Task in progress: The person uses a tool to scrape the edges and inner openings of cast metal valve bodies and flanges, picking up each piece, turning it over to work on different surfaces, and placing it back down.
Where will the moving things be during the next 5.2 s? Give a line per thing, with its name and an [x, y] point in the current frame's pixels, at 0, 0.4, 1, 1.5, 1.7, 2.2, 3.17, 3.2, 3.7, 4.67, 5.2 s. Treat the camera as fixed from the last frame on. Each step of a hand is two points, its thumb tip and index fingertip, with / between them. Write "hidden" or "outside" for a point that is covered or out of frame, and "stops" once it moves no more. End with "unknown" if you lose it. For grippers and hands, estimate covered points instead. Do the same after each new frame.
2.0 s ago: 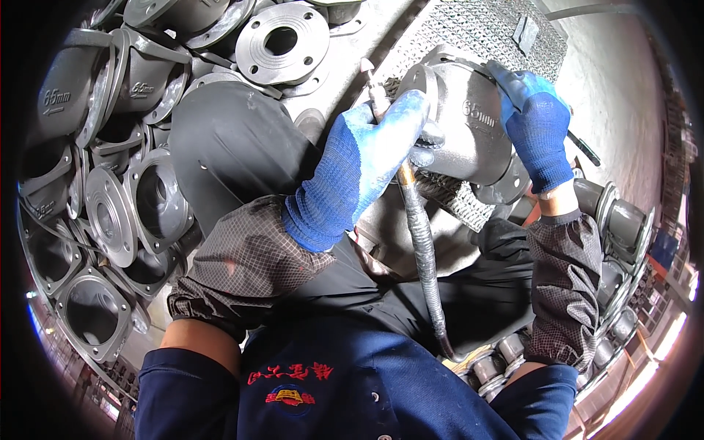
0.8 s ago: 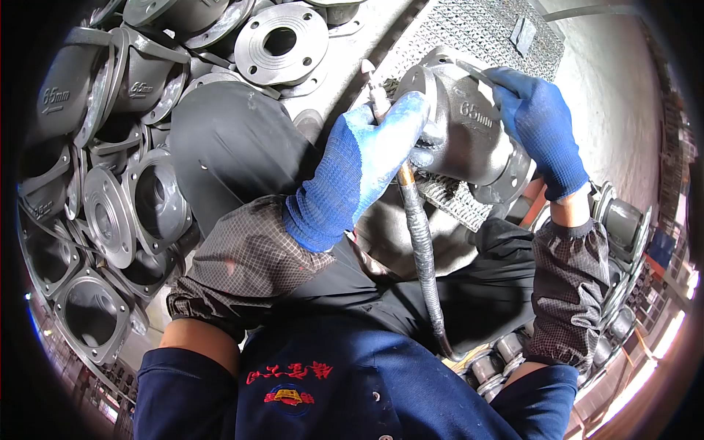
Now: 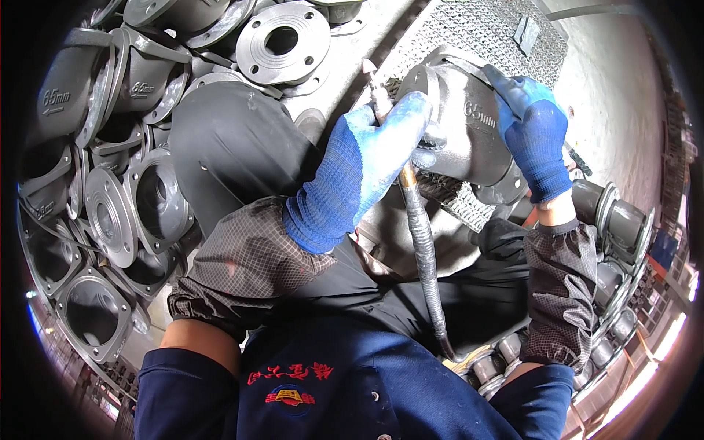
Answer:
pneumatic grinder with hose: [408, 176] [406, 176] [406, 176] [409, 174] [400, 179] [436, 201] [419, 197] [417, 193] [392, 189] [419, 199] [405, 199]
flat metal file: [528, 110] [527, 108] [518, 76] [489, 54] [564, 93] [452, 229] [476, 248] [468, 239] [485, 188] [488, 173] [493, 184]
left hand: [414, 140]/[430, 108] [417, 137]/[431, 109] [422, 131]/[431, 110] [426, 127]/[433, 113] [417, 118]/[426, 106] [458, 142]/[446, 127] [453, 149]/[454, 167] [448, 146]/[447, 159] [392, 143]/[403, 123] [424, 204]/[452, 131] [399, 190]/[423, 131]
right hand: [507, 98]/[492, 75] [511, 94]/[491, 71] [487, 68]/[498, 41] [471, 57]/[490, 46] [545, 90]/[542, 83] [432, 234]/[429, 184] [483, 237]/[454, 228] [471, 245]/[449, 230] [482, 200]/[497, 166] [487, 196]/[496, 164] [496, 200]/[502, 160]

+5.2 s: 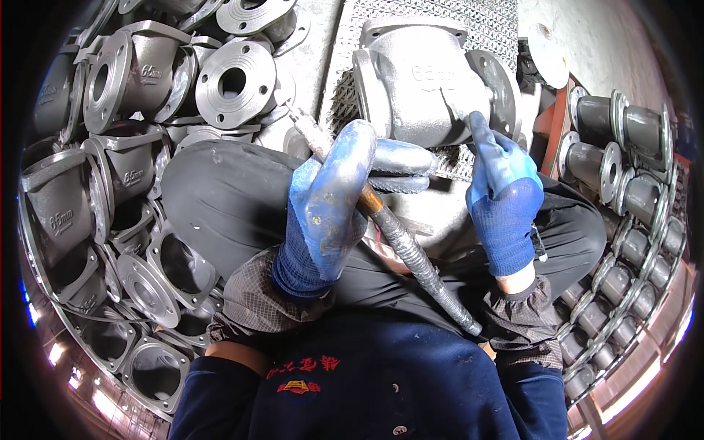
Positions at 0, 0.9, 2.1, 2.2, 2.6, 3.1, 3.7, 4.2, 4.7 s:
pneumatic grinder with hose: [370, 200] [371, 200] [371, 199] [372, 200] [373, 200] [372, 198] [372, 196] [369, 198] [438, 92]
flat metal file: [480, 141] [503, 108] [484, 86] [499, 84] [511, 102] [503, 71] [491, 66] [443, 168] [473, 94]
left hand: [364, 192]/[362, 126] [356, 195]/[368, 141] [359, 193]/[372, 142] [360, 192]/[371, 139] [365, 191]/[369, 134] [373, 184]/[373, 127] [377, 183]/[362, 113] [370, 161]/[367, 134] [338, 111]/[384, 139]
right hand: [491, 156]/[478, 113] [528, 113]/[498, 91] [520, 85]/[489, 74] [522, 89]/[497, 78] [518, 114]/[501, 94] [509, 91]/[493, 58] [445, 67]/[477, 22] [447, 200]/[429, 157] [455, 118]/[442, 111]

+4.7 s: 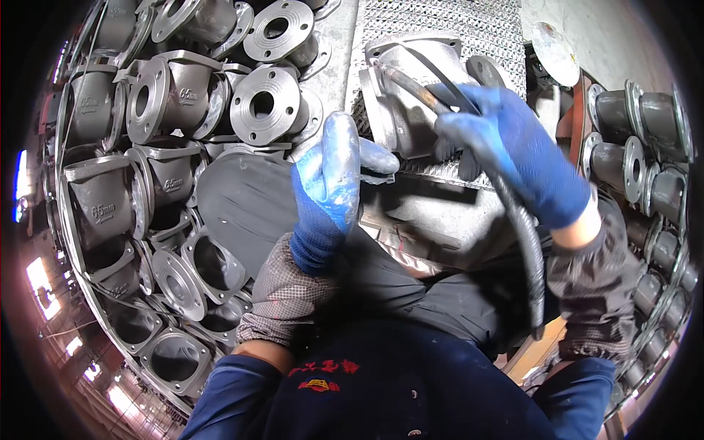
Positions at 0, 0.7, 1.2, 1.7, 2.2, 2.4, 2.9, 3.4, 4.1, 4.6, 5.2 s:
gray cast metal valve body: [427, 99] [427, 99] [435, 104] [425, 100] [438, 103] [445, 112] [457, 124] [454, 122] [453, 124] [454, 120] [463, 103]
pneumatic grinder with hose: [428, 99] [484, 54] [551, 101] [517, 127] [507, 180] [549, 124] [462, 204] [445, 213] [441, 209] [478, 194] [389, 93]
flat metal file: [460, 97] [531, 46] [576, 119] [534, 103] [526, 149] [568, 129] [492, 217] [474, 226] [475, 218] [504, 207] [417, 151]
left hand: [337, 123]/[384, 146] [333, 128]/[364, 117] [343, 86]/[367, 86] [359, 74]/[380, 73] [422, 83]/[420, 52] [424, 96]/[431, 57] [437, 96]/[430, 70] [426, 88]/[421, 69] [427, 94]/[416, 71] [420, 100]/[422, 63] [414, 80]/[404, 36]
right hand: [442, 120]/[437, 117] [509, 76]/[496, 68] [557, 109]/[541, 98] [509, 104]/[502, 96] [511, 137]/[501, 130] [549, 121]/[537, 114] [468, 226]/[446, 213] [448, 236]/[427, 229] [447, 230]/[426, 227] [487, 211]/[472, 178] [413, 147]/[426, 106]

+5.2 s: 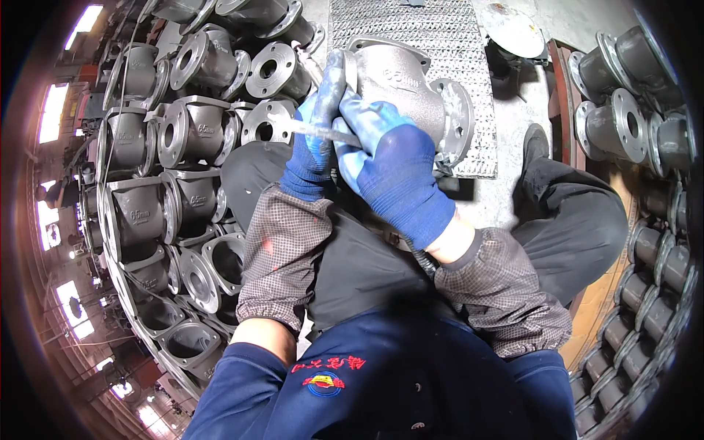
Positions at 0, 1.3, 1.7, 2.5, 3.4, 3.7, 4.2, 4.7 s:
gray cast metal valve body: [400, 95] [388, 95] [388, 95] [388, 96] [415, 101] [419, 108] [418, 105] [401, 120]
pneumatic grinder with hose: [332, 101] [354, 121] [357, 121] [358, 121] [369, 128] [544, 92] [486, 151] [482, 135]
flat metal file: [347, 137] [517, 108] [516, 116] [521, 108] [375, 145] [572, 110] [499, 124] [495, 107]
left hand: [343, 86]/[339, 56] [359, 101]/[354, 70] [362, 104]/[357, 72] [364, 103]/[356, 70] [362, 82]/[361, 64] [384, 98]/[391, 65] [375, 92]/[382, 59] [323, 71]/[345, 69]
right hand: [342, 135]/[347, 103] [420, 102]/[404, 90] [418, 103]/[405, 84] [421, 95]/[404, 83] [353, 161]/[378, 110] [545, 103]/[523, 84] [488, 113]/[476, 110] [475, 108]/[463, 102]

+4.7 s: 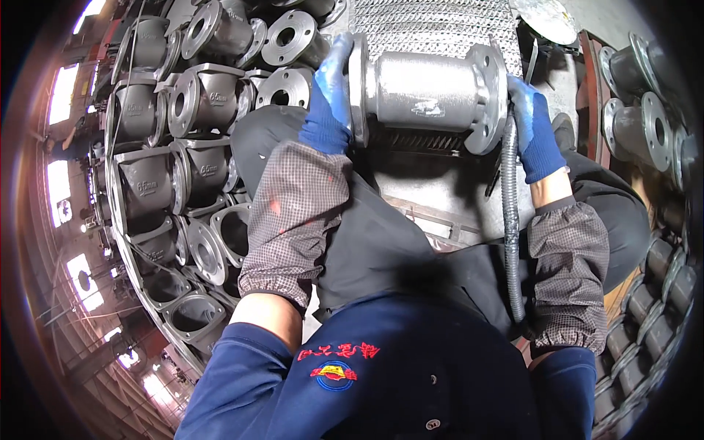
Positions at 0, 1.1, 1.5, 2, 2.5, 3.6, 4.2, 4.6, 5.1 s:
gray cast metal valve body: [425, 92] [422, 110] [418, 96] [420, 75] [419, 74] [460, 78] [458, 93] stops
pneumatic grinder with hose: [509, 115] [515, 120] [514, 84] [510, 80] [503, 65] [564, 95] [526, 127] [579, 105] [510, 194]
flat metal file: [525, 88] [529, 94] [519, 67] [519, 62] [516, 57] [574, 159] [556, 144] [602, 119] [548, 71]
left hand: [341, 36]/[366, 36] [331, 51]/[359, 46] [327, 34]/[350, 28] [337, 21]/[357, 19] [338, 28]/[358, 25] [511, 152]/[523, 105] [554, 110]/[565, 126] [516, 64]/[516, 51] [378, 50]/[402, 64]
right hand: [504, 87]/[491, 79] [511, 91]/[493, 81] [504, 43]/[483, 43] [499, 49]/[489, 41] [495, 51]/[485, 42] [590, 108]/[548, 90] [532, 150]/[512, 166] [579, 108]/[568, 107] [525, 49]/[520, 49]

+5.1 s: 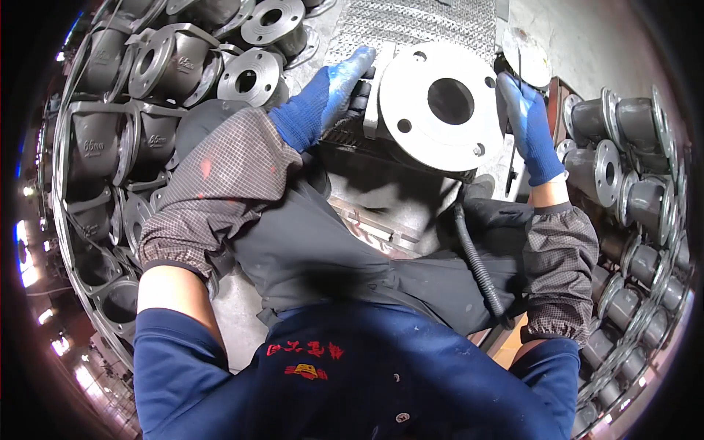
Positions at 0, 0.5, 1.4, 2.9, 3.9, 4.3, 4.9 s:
gray cast metal valve body: [431, 106] [383, 110] [359, 87] [393, 75] [393, 68] stops
pneumatic grinder with hose: [462, 214] [462, 214] [462, 214] [462, 214] [519, 148] [402, 86] [377, 66]
flat metal file: [519, 104] [490, 73] [435, 91] [445, 156] [529, 144] [456, 144] [391, 185]
left hand: [369, 49]/[383, 68] [318, 53]/[345, 54] [343, 91]/[368, 39] [343, 20]/[330, 17] [434, 86]/[437, 65] [424, 45]/[421, 65] [414, 55]/[420, 68]
right hand: [504, 81]/[498, 80] [455, 71]/[452, 61] [414, 83]/[422, 55] [443, 106]/[450, 82] [531, 136]/[524, 134] [412, 126]/[410, 103] [413, 92]/[380, 115]

